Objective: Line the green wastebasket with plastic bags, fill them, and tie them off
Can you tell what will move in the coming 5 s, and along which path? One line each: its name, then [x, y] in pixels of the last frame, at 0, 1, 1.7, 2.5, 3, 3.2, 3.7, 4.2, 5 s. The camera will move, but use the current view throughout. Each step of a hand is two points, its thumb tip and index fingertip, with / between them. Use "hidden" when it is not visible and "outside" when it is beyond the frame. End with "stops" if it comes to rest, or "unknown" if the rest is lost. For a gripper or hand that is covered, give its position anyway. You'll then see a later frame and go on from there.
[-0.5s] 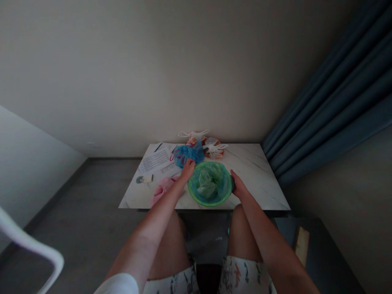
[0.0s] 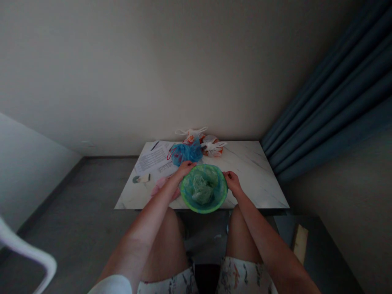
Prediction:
blue bag with red drawstring: [204, 189] [202, 189] [201, 192] [197, 198] [201, 197] [201, 197] [201, 200] [204, 204] [208, 202]
left hand: [195, 166]/[194, 168] [199, 165]/[198, 167] [186, 176]/[185, 173] [164, 191]/[164, 193] [164, 182]/[159, 187] [166, 183]/[163, 186] [160, 182]/[159, 185] [185, 191]/[186, 184] [200, 195]/[197, 185]
right hand: [223, 172]/[225, 178] [214, 181]/[215, 180] [228, 192]/[231, 185] [231, 206]/[235, 202] [240, 191]/[242, 187] [239, 194]/[240, 189] [246, 199]/[246, 190] [224, 197]/[221, 195] [221, 192]/[218, 191]

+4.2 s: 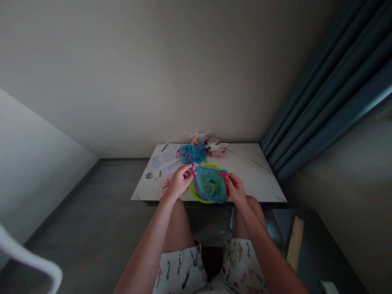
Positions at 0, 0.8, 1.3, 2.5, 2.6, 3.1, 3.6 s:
left hand: [195, 175]/[195, 169] [206, 177]/[203, 170] [202, 175]/[203, 179] [218, 182]/[215, 184] [218, 175]/[214, 181] [211, 164]/[214, 171] [212, 176]/[216, 177]
right hand: [225, 176]/[222, 178] [223, 176]/[221, 176] [236, 173]/[228, 178] [211, 174]/[211, 176] [214, 170]/[212, 170] [221, 168]/[221, 174] [217, 174]/[213, 169]

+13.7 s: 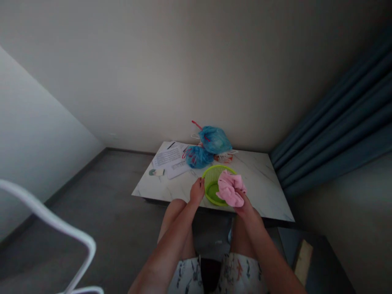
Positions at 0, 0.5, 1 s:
green plastic wastebasket: [219, 185] [231, 186] [231, 186]
pink cloth: [230, 189] [225, 198] [167, 175]
left hand: [203, 179]/[206, 182] [223, 217]/[209, 182] [172, 178]/[161, 169]

